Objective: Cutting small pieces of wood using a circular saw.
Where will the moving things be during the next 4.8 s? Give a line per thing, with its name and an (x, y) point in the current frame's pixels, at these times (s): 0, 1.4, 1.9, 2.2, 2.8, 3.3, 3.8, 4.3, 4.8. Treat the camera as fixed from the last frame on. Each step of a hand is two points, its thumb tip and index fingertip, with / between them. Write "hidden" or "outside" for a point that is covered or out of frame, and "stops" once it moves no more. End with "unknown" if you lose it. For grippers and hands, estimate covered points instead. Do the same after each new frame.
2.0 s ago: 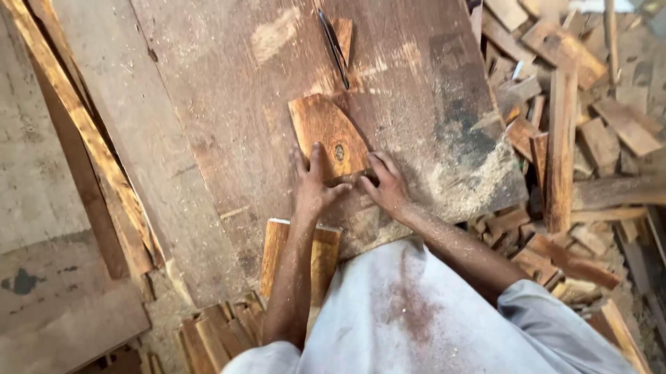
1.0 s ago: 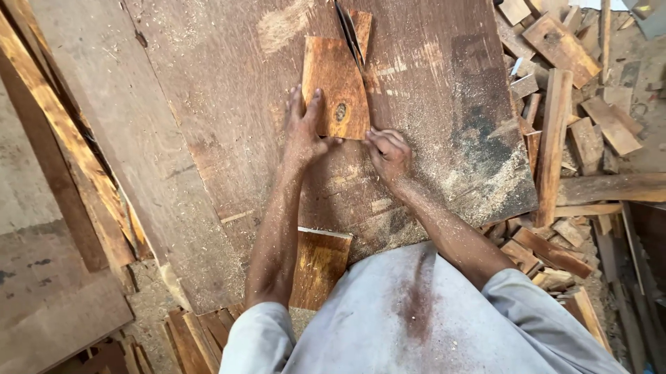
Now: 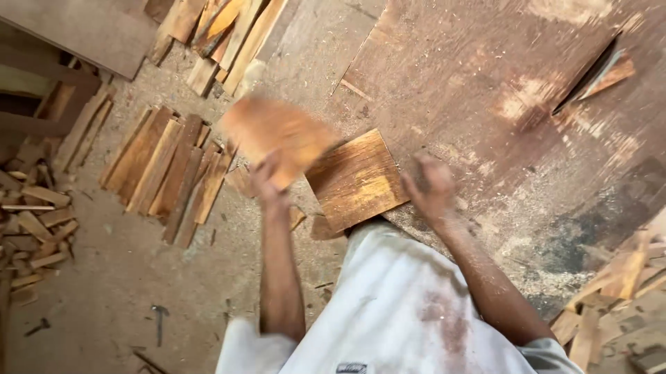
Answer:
square golden-brown wooden board: (357, 180) (496, 157) (534, 135) (535, 128) (550, 115) (557, 108) (561, 104) (558, 109) (510, 165)
left hand: (272, 158)/(271, 151) (432, 176)/(448, 144) (459, 151)/(479, 128) (459, 146)/(476, 126) (470, 135)/(490, 112) (471, 124)/(486, 114) (463, 119)/(491, 106) (462, 135)/(486, 111) (433, 180)/(451, 162)
right hand: (404, 172)/(417, 157) (465, 211)/(520, 185) (498, 191)/(552, 160) (504, 185)/(557, 153) (514, 173)/(567, 141) (522, 166)/(576, 134) (522, 160)/(579, 129) (519, 160)/(579, 128) (475, 215)/(527, 190)

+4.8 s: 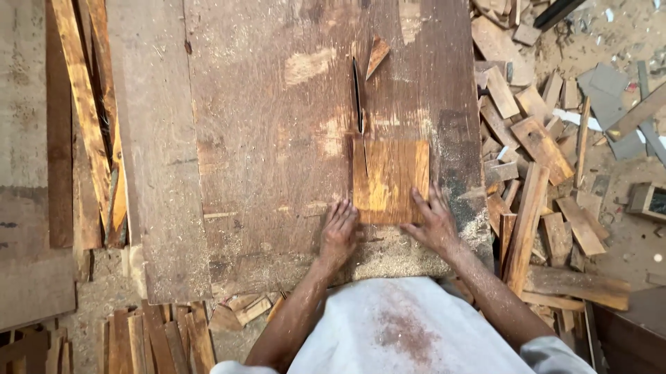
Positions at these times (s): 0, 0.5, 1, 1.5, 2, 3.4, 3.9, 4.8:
square golden-brown wooden board: (390, 181) (384, 190) (392, 159) (388, 126) (386, 99) outside (430, 194) (357, 170)
left hand: (354, 225)/(353, 206) (351, 236)/(357, 225) (344, 196)/(356, 187) (348, 174)/(352, 156) (349, 147)/(349, 129) (244, 97)/(234, 96) (279, 252)/(259, 237) (337, 221)/(332, 159)
right hand: (400, 229)/(415, 188) (404, 235)/(410, 191) (399, 207)/(414, 167) (398, 172)/(412, 131) (393, 145)/(408, 105) (412, 41)/(470, 15) (420, 246)/(451, 202) (348, 227)/(368, 197)

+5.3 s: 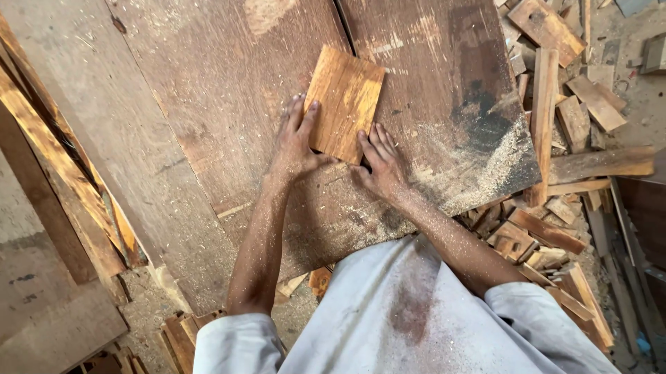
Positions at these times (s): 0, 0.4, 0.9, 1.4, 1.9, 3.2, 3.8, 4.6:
square golden-brown wooden board: (342, 104) (338, 95) (337, 84) (337, 77) (336, 75) (343, 92) (333, 70) (330, 63)
left hand: (336, 166)/(313, 101) (336, 158)/(310, 93) (338, 147)/(307, 82) (343, 139)/(308, 77) (341, 137)/(305, 71) (351, 136)/(321, 92) (347, 125)/(304, 71) (351, 119)/(300, 68)
right hand: (356, 165)/(364, 130) (355, 153)/(359, 120) (350, 140)/(355, 128) (358, 136)/(356, 134) (360, 132)/(357, 130) (370, 140)/(372, 144) (367, 126)/(365, 128) (368, 112)/(371, 122)

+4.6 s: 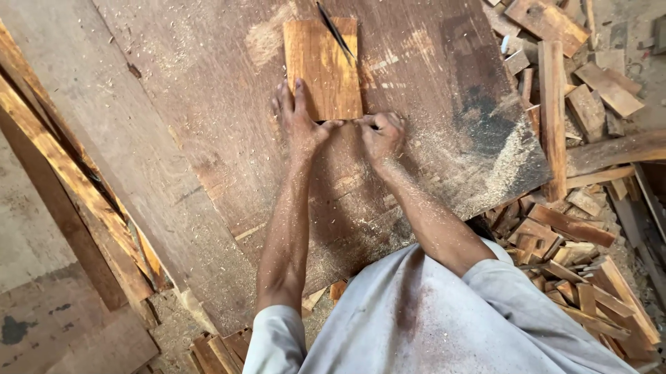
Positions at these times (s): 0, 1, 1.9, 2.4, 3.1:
square golden-brown wooden board: (322, 72) (321, 71) (323, 70) (318, 68) (311, 52)
left hand: (347, 122)/(294, 79) (345, 119)/(302, 76) (349, 119)/(300, 77) (339, 119)/(294, 76) (346, 98)/(289, 60)
right hand: (363, 114)/(367, 123) (385, 190)/(386, 185) (386, 188)/(389, 184) (386, 188)/(389, 182) (386, 186)/(388, 178)

